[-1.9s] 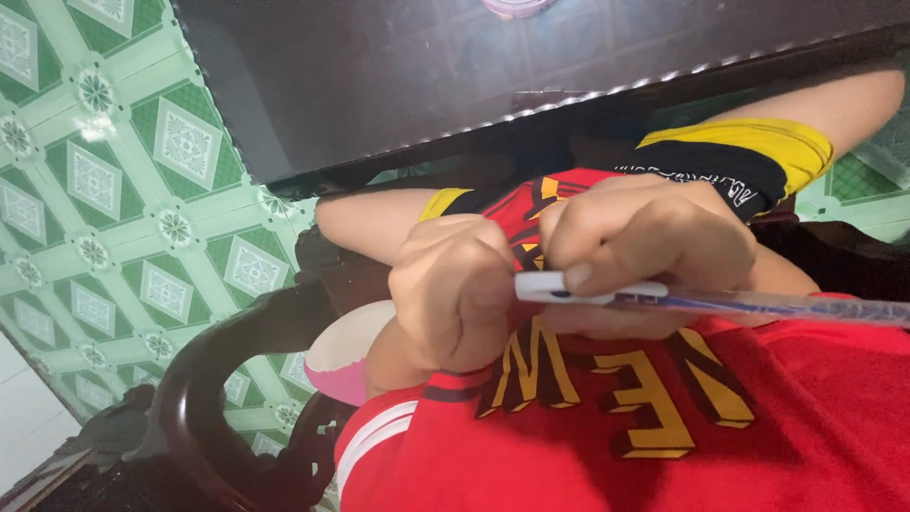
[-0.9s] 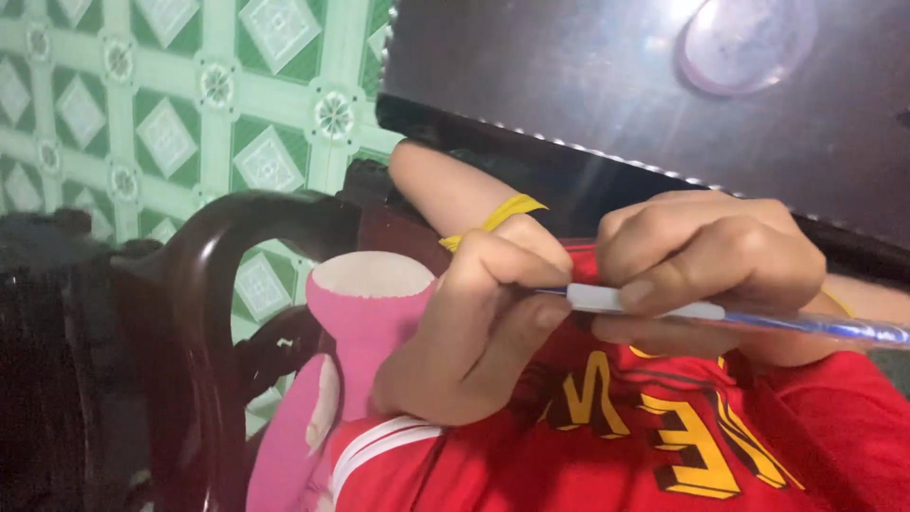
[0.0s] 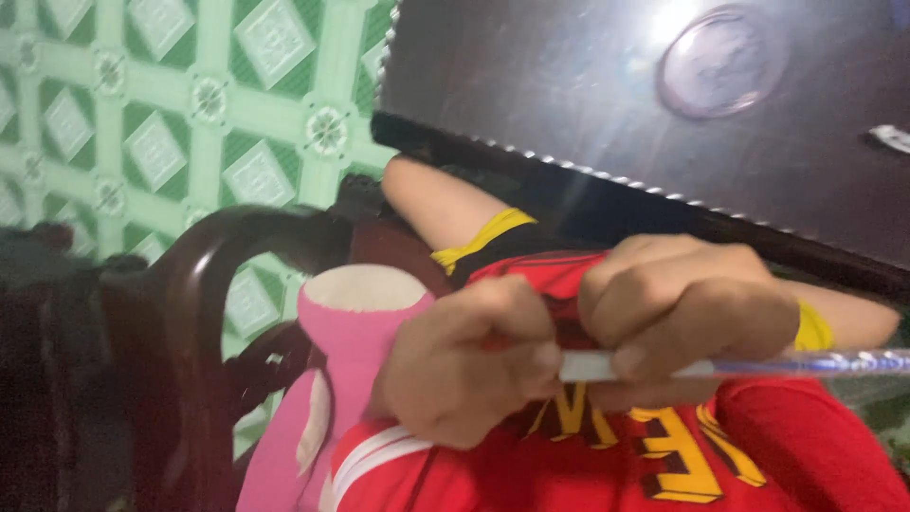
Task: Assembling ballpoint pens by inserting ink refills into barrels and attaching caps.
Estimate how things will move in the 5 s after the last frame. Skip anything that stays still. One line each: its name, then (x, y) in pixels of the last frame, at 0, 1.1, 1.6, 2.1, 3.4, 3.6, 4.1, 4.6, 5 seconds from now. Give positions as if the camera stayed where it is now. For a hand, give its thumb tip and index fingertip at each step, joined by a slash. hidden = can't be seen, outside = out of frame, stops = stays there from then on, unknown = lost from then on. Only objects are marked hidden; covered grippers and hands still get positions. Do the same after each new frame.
clear pen with white clip and blue refill: (739, 367) outside outside (867, 371) (879, 275) outside outside outside outside
left hand: (546, 363)/(539, 366) (620, 351)/(616, 309) (654, 331)/(624, 311) (609, 333)/(549, 314) (602, 290)/(602, 281) (641, 299)/(630, 255) (634, 222)/(581, 270) (673, 277)/(615, 292) (689, 256)/(620, 294)
right hand: (595, 394)/(624, 368) outside outside outside outside/(899, 249) outside outside outside outside

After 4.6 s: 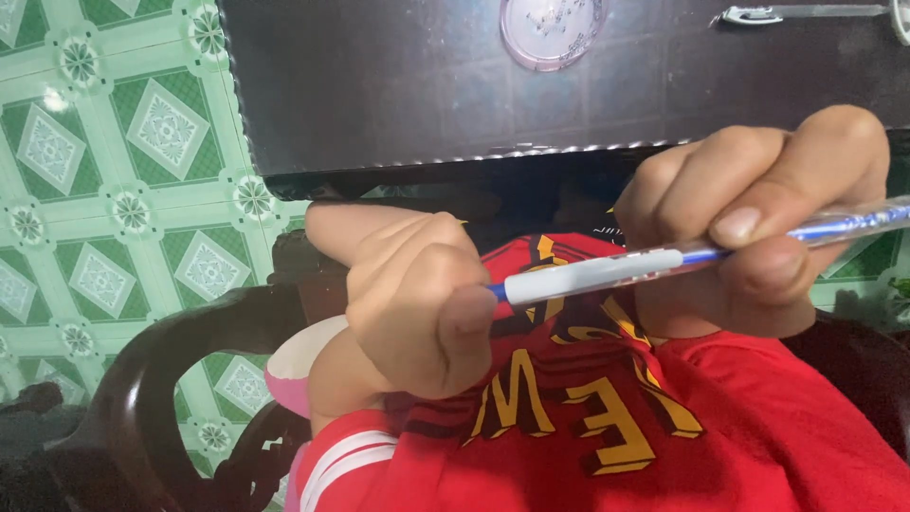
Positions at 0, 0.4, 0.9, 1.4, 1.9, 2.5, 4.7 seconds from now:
clear pen with white clip and blue refill: (711, 253) (711, 255) (722, 281) (717, 269) (726, 259) (750, 252) hidden
left hand: (465, 292)/(466, 302) (469, 268)/(466, 306) (489, 252)/(486, 311) (481, 318)/(486, 271) (502, 307)/(483, 283) (478, 288)/(479, 298) outside
right hand: (766, 249)/(750, 226) (758, 247)/(752, 229) (776, 283)/(757, 254) (749, 271)/(734, 251) (752, 249)/(730, 240) (791, 241)/(755, 237) (689, 43)/(708, 39)

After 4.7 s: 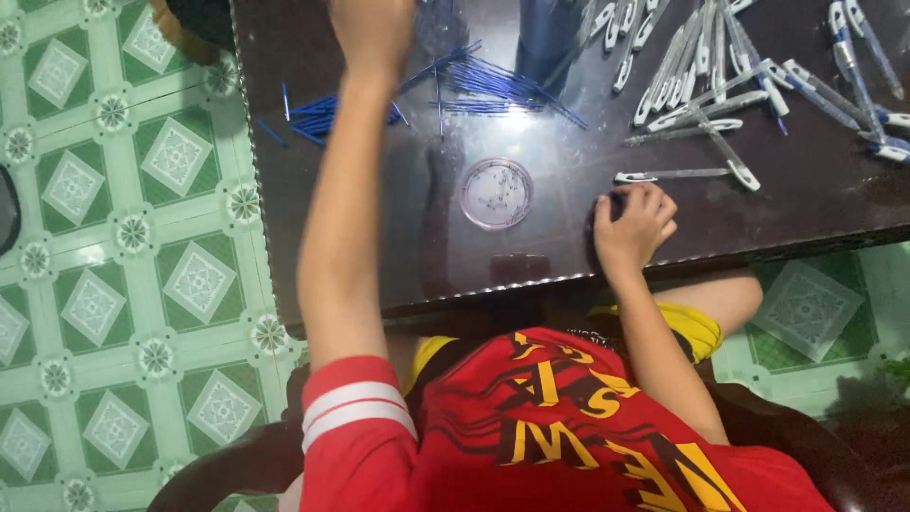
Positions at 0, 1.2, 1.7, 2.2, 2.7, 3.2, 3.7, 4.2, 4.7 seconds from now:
clear pen barrel with white clip: (673, 175) (592, 242) (545, 252) (538, 240) (530, 206) (546, 211) (520, 217) (523, 230) (523, 236)
left hand: outside (499, 194)/(496, 184) (485, 187)/(482, 186) (490, 191)/(493, 184) (489, 181)/(493, 184) (485, 193)/(481, 188) (480, 184)/(484, 185) (478, 197)/(482, 201) (484, 202)/(484, 202)
right hand: (607, 199)/(620, 195) (589, 210)/(598, 176) (527, 222)/(530, 187) (517, 212)/(513, 175) (503, 182)/(496, 183) (524, 175)/(519, 176) (494, 198)/(481, 175) (490, 216)/(487, 202) (493, 219)/(489, 203)

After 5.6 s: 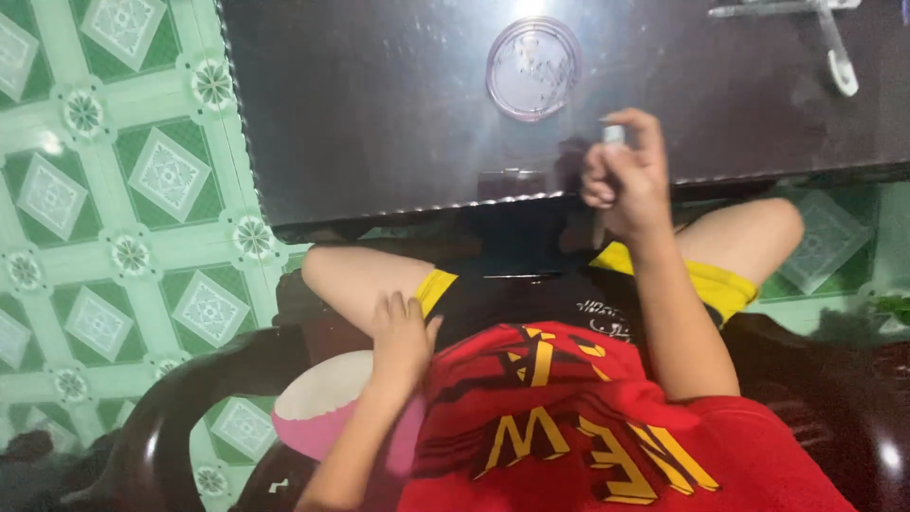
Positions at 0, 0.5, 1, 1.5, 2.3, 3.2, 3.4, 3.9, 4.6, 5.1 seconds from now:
clear pen barrel with white clip: (606, 186) (668, 152) (688, 124) (679, 145) (652, 100) (584, 41) (578, 42) (591, 37) (571, 54) (554, 37)
thin blue ink refill: hidden hidden hidden hidden hidden (445, 32) (453, 30) (460, 17) (478, 24) hidden
left hand: (443, 310)/(423, 286) (419, 316)/(391, 302) (440, 255)/(417, 257) (430, 80)/(421, 73) (411, 17)/(410, 17) (383, 23)/(397, 38) (392, 18)/(406, 35) (407, 6)/(420, 24) (430, 13)/(434, 35) (536, 33)/(544, 7)
right hand: (605, 143)/(616, 116) (660, 114)/(672, 90) (687, 90)/(701, 65) (675, 93)/(683, 68) (630, 46)/(636, 12) (558, 47)/(542, 27) (555, 46)/(541, 26) (576, 36)/(563, 20) (553, 61)/(539, 45) (551, 38)/(557, 10)

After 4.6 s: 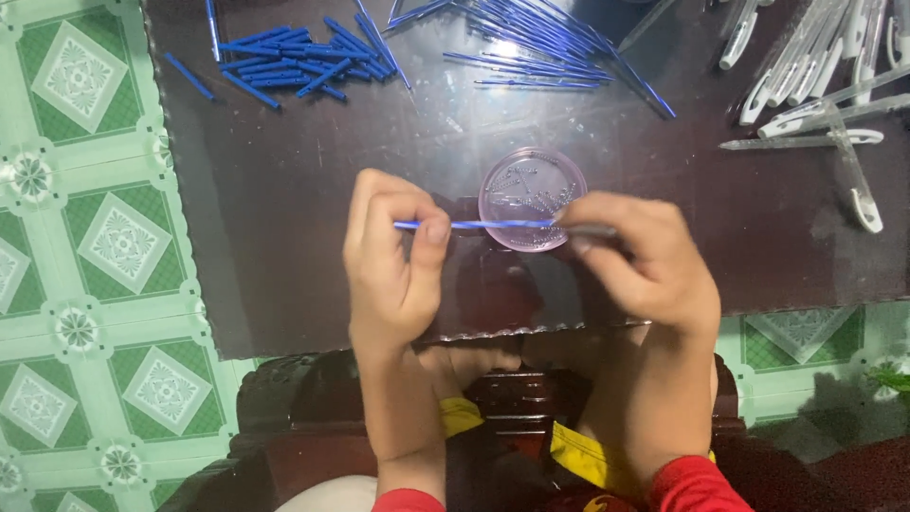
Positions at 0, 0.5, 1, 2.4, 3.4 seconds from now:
clear pen barrel with white clip: (597, 232) (576, 213) (590, 204) (644, 230) (632, 221)
thin blue ink refill: (491, 223) hidden hidden hidden (601, 205)
short blue plastic pen plunger: hidden hidden hidden (614, 201) (587, 181)
left hand: (429, 219)/(432, 225) (559, 221)/(563, 177) (330, 106)/(325, 101) (613, 208)/(617, 201) (578, 197)/(586, 186)
right hand: (574, 235)/(557, 217) (572, 211)/(576, 175) (578, 211)/(572, 179) (641, 241)/(632, 212) (661, 248)/(622, 207)

